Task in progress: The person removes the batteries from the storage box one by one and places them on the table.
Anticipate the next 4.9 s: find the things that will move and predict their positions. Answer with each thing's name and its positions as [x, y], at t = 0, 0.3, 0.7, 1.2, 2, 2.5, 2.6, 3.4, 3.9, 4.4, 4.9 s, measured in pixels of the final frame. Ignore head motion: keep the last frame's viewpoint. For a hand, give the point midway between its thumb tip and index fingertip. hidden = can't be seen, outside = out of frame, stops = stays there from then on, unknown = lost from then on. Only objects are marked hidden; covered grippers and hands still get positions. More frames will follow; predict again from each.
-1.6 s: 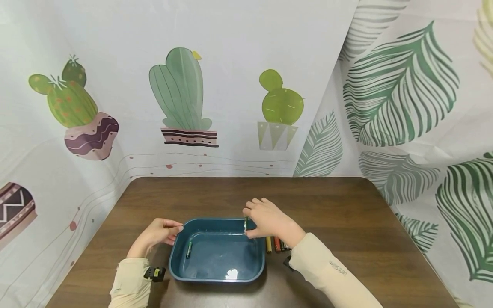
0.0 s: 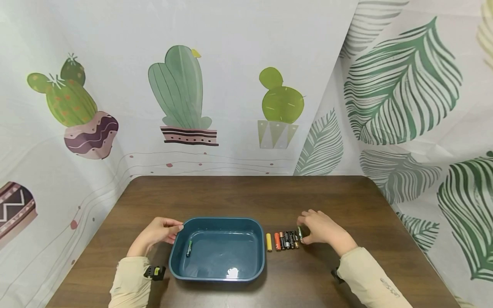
right hand: [302, 236] [302, 240] [301, 241] [302, 242] [301, 229] [277, 213] [271, 212] [224, 213] [202, 227] [192, 240] [190, 249]

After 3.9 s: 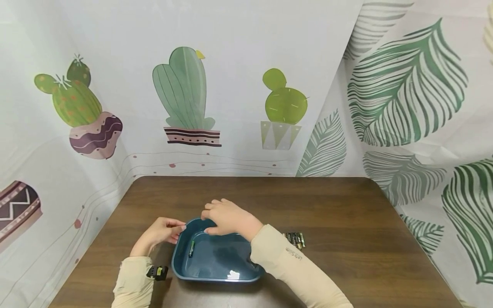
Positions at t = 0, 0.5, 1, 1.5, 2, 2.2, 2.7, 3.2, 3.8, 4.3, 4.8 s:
green battery: [192, 249] [192, 249] [192, 249] [191, 250] [192, 250] [195, 247] [202, 241] [210, 235] [226, 228] [241, 225] [262, 222]
right hand: [205, 227] [195, 240] [193, 249] [188, 252] [191, 251] [192, 251] [197, 248] [207, 238] [226, 231] [242, 227] [263, 225]

